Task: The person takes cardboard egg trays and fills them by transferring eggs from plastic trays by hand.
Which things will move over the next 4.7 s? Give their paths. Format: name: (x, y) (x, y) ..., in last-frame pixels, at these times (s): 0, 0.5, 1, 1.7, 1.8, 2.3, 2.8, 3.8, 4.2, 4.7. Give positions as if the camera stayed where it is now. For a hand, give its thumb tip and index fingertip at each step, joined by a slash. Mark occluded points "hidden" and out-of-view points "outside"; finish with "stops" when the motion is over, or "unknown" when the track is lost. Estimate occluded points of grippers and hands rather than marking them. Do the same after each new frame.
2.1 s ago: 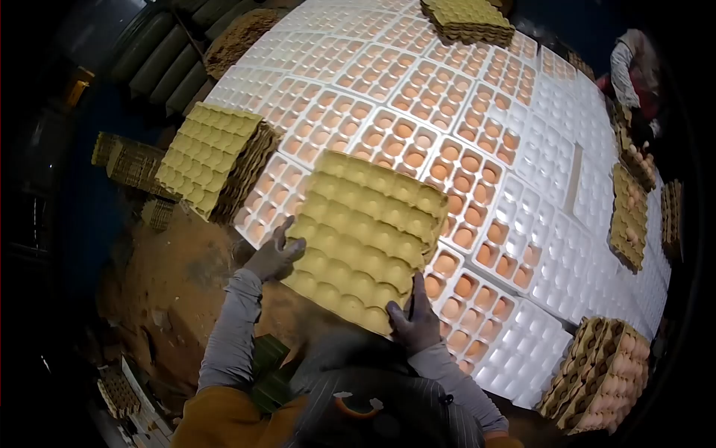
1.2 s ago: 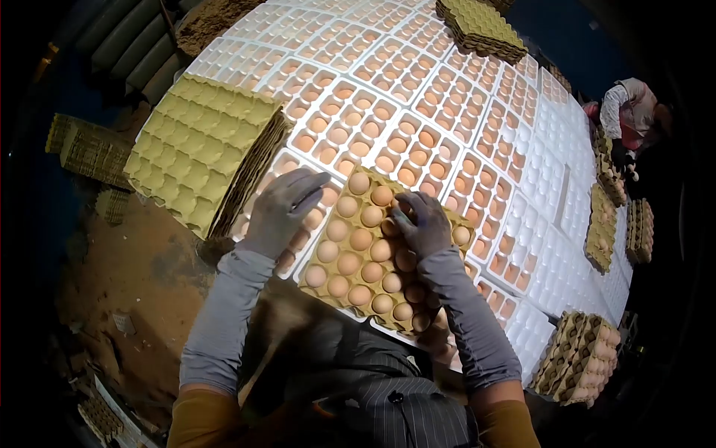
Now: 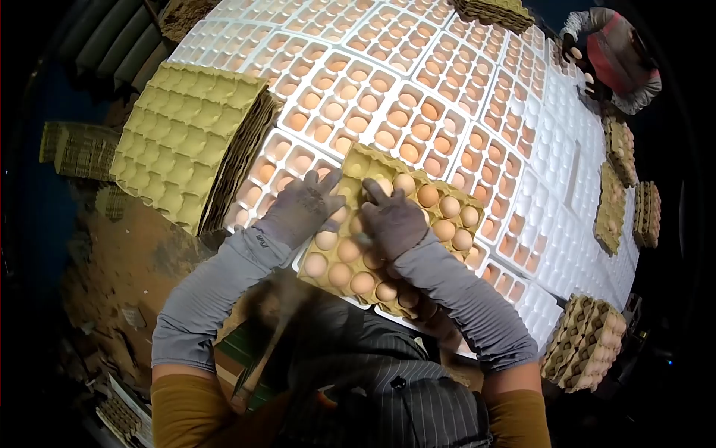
handful of brown eggs: (333, 211) (435, 238) (530, 228) (550, 213) hidden hidden hidden hidden hidden hidden
handful of brown eggs: (380, 196) (498, 290) (564, 241) (556, 209) (558, 208) hidden hidden hidden hidden hidden
handful of brown eggs: hidden hidden hidden hidden hidden hidden (398, 204) (429, 210) (517, 212) (538, 152)
handful of brown eggs: hidden hidden hidden hidden hidden (499, 207) (456, 206) (523, 252) (553, 266) (572, 188)
left hand: (331, 222)/(340, 201) (455, 231)/(447, 234) (533, 243)/(537, 226) (547, 211)/(557, 194) (517, 246)/(525, 230) (410, 194)/(422, 178) (403, 216)/(404, 190) (435, 218)/(431, 198) (530, 211)/(513, 211) (545, 167)/(547, 155)
right hand: (360, 231)/(364, 208) (497, 288)/(480, 271) (552, 242)/(565, 236) (548, 210)/(556, 197) (538, 229)/(544, 215) (508, 201)/(497, 191) (449, 214)/(457, 200) (496, 266)/(505, 236) (557, 262)/(545, 253) (564, 188)/(570, 180)

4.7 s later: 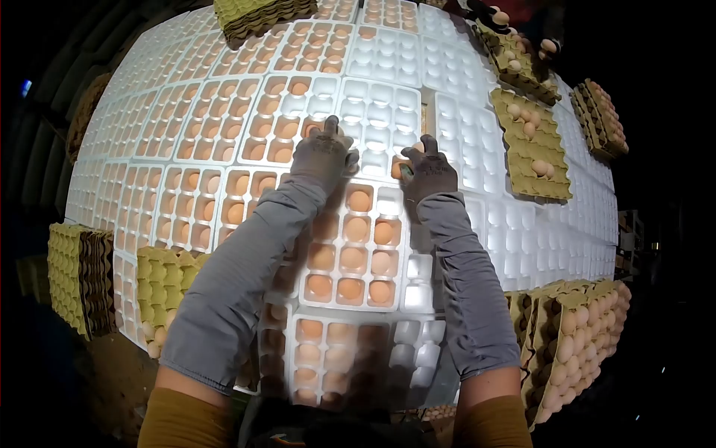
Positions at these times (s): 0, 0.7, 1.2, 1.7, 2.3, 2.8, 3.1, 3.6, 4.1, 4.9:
handful of brown eggs: (330, 146) (346, 151) (346, 151) hidden hidden hidden hidden hidden hidden hidden
handful of brown eggs: (407, 162) (377, 158) (377, 158) hidden hidden hidden hidden hidden hidden hidden
handful of brown eggs: hidden hidden hidden (171, 318) (184, 307) (165, 350) (209, 377) (392, 388) (406, 386) (406, 386)
handful of brown eggs: hidden hidden hidden (214, 341) (175, 360) (192, 336) (259, 403) (459, 411) (455, 406) (366, 441)
left hand: (345, 159)/(345, 142) (303, 161)/(305, 130) (178, 322)/(176, 304) (162, 329)/(158, 307) (171, 330)/(174, 320) (122, 346)/(164, 352) (194, 402)/(202, 378) (400, 411)/(404, 403) (429, 392)/(437, 374) (149, 340)/(146, 323)
right hand: (401, 168)/(408, 151) (392, 138)/(390, 116) (226, 319)/(216, 306) (235, 343)/(236, 319) (199, 355)/(198, 327) (217, 331)/(210, 318) (297, 379)/(268, 359) (442, 411)/(459, 401) (441, 381)/(450, 371) (232, 365)/(219, 352)

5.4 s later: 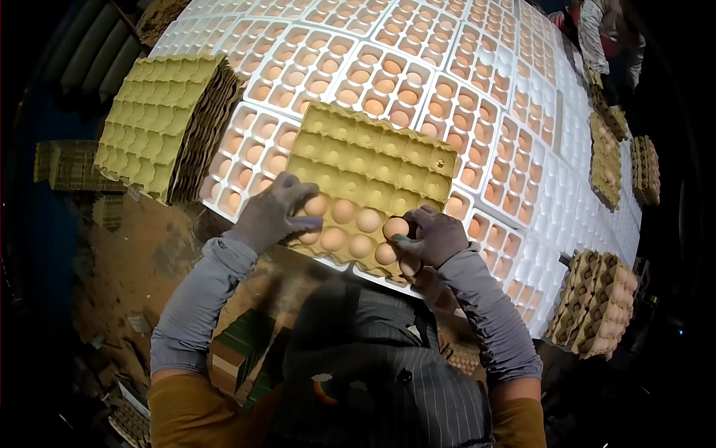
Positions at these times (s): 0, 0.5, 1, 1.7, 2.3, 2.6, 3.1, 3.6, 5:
handful of brown eggs: (310, 207) (337, 199) (420, 238) (540, 256) (532, 260) (532, 260) hidden hidden hidden
handful of brown eggs: (398, 231) (374, 215) (480, 273) (549, 279) (551, 264) (551, 264) hidden hidden hidden
handful of brown eggs: hidden hidden hidden hidden (427, 256) (335, 246) (260, 212) (301, 232) (435, 250)
handful of brown eggs: hidden hidden hidden hidden (429, 266) (429, 266) (414, 265) (408, 263) (508, 265)
left hand: (313, 216)/(313, 191) (341, 211)/(357, 194) (413, 205)/(431, 238) (542, 267)/(546, 251) (537, 281)/(550, 265) (319, 249)/(319, 217) (255, 213)/(257, 196) (303, 248)/(312, 219) (449, 262)/(448, 255)
right hand: (397, 239)/(406, 220) (367, 234)/(374, 210) (496, 265)/(464, 255) (542, 285)/(546, 273) (552, 267)/(559, 253) (428, 292)/(433, 266) (414, 259)/(429, 228) (395, 276)/(406, 253) (533, 263)/(505, 243)

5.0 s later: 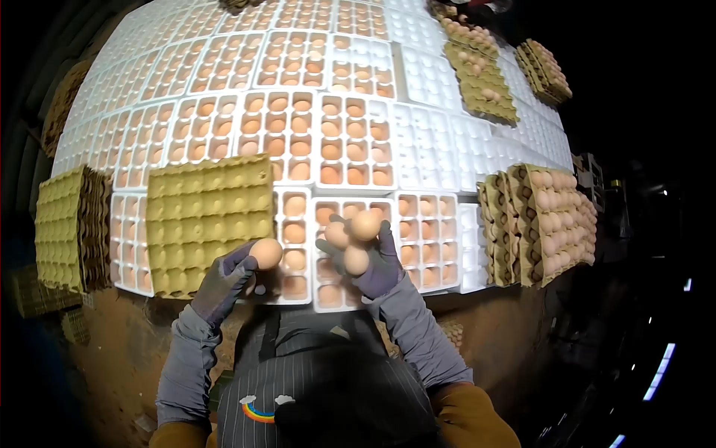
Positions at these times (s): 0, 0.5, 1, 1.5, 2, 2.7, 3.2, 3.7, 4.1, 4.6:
yellow-green cardboard egg tray: (209, 226) (209, 226) (209, 226) (216, 226) (81, 201) (56, 235) (59, 228) stops
handful of brown eggs: (263, 255) (396, 162) (419, 173) (419, 173) hidden hidden hidden hidden hidden hidden
handful of brown eggs: (354, 237) (452, 177) (446, 168) (446, 168) hidden hidden hidden hidden hidden hidden
handful of brown eggs: hidden hidden hidden hidden hidden hidden (552, 184) (552, 188) (566, 191) (553, 213)
handful of brown eggs: hidden hidden hidden hidden hidden hidden hidden (575, 163) (559, 198) (561, 203)
left hand: (258, 263)/(271, 256) (422, 174)/(420, 156) (442, 142)/(443, 123) (166, 256)/(146, 258) (89, 281)/(58, 293) (85, 189)/(72, 169) (544, 187)/(548, 170) (562, 200)/(549, 184) (568, 202)/(565, 188) (554, 227)/(553, 212)
right hand: (370, 224)/(338, 218) (448, 183)/(452, 169) (455, 154)/(456, 138) (279, 239)/(283, 227) (131, 269)/(127, 223) (324, 323)/(321, 290) (579, 251)/(582, 239) (580, 160)/(568, 149) (561, 212)/(556, 193) (559, 220)/(560, 212)

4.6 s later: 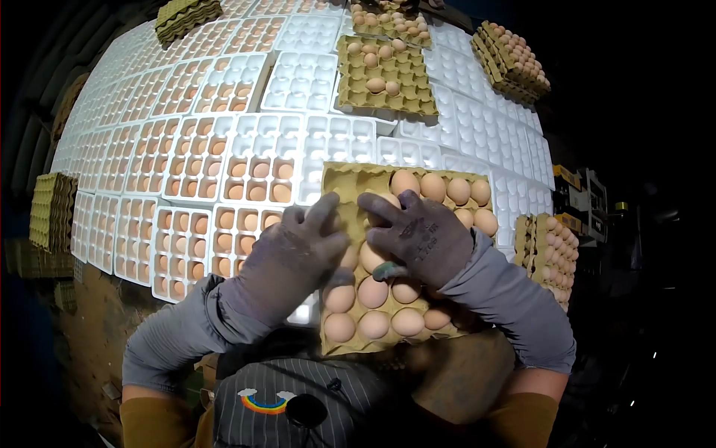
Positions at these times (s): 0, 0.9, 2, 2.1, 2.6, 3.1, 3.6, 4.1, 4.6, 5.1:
handful of brown eggs: (330, 241) (224, 142) (254, 127) (254, 130) hidden hidden hidden hidden hidden hidden
handful of brown eggs: (380, 224) (262, 128) (282, 134) (282, 134) hidden hidden hidden hidden hidden hidden
handful of brown eggs: hidden hidden hidden hidden (412, 196) (412, 223) (430, 199) (443, 168) (189, 162) (235, 84)
handful of brown eggs: hidden hidden hidden hidden hidden hidden (532, 187) (489, 180) (294, 133) (300, 89)
left hand: (340, 266)/(333, 239) (232, 145)/(228, 138) (271, 132)/(273, 110) (273, 129)/(274, 108) (414, 211)/(423, 171) (401, 224)/(407, 201) (443, 214)/(450, 188) (457, 142)/(442, 170) (192, 169)/(189, 159) (243, 90)/(246, 76)
right hand: (382, 256)/(385, 242) (253, 145)/(271, 131) (287, 82)/(296, 62) (285, 60)/(290, 41) (427, 202)/(424, 164) (425, 222)/(425, 203) (534, 198)/(521, 161) (482, 208)/(483, 179) (274, 125)/(289, 120) (286, 93)/(302, 83)

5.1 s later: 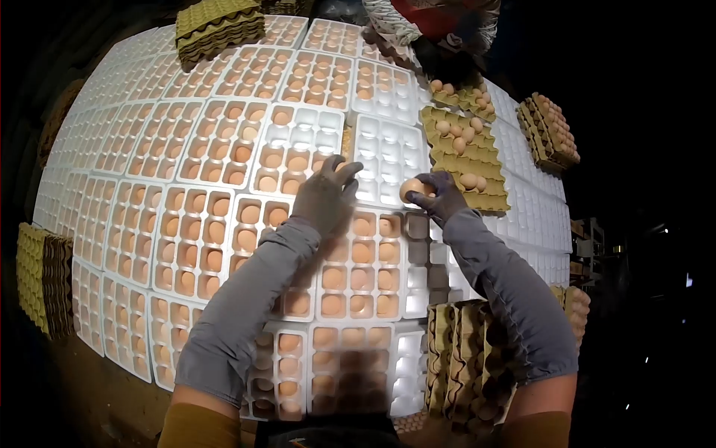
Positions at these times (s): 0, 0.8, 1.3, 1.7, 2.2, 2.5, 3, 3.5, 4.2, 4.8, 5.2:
handful of brown eggs: (339, 174) (383, 184) (383, 184) hidden hidden hidden hidden hidden hidden hidden hidden
handful of brown eggs: hidden hidden hidden (502, 409) (502, 411) (506, 415) (506, 432) (519, 415) (418, 206) (411, 182) hidden
handful of brown eggs: hidden hidden (565, 353) (547, 373) (544, 385) (518, 375) (550, 389) (577, 356) (464, 216) (448, 231) (448, 231)
left hand: (354, 186)/(357, 166) (375, 181)/(378, 159) (484, 308)/(495, 292) (495, 420)/(511, 400) (499, 415)/(512, 396) (507, 418)/(509, 392) (515, 437)/(504, 420) (525, 425)/(514, 414) (422, 224)/(421, 205) (416, 191)/(412, 169) (452, 178)/(454, 158)
right hand: (407, 199)/(415, 182) (416, 181)/(414, 172) (562, 356)/(563, 343) (547, 377)/(546, 358) (543, 397)/(534, 383) (509, 398)/(510, 383) (540, 407)/(541, 384) (594, 354)/(563, 337) (456, 237)/(458, 218) (443, 188)/(437, 172) (556, 246)/(555, 221)

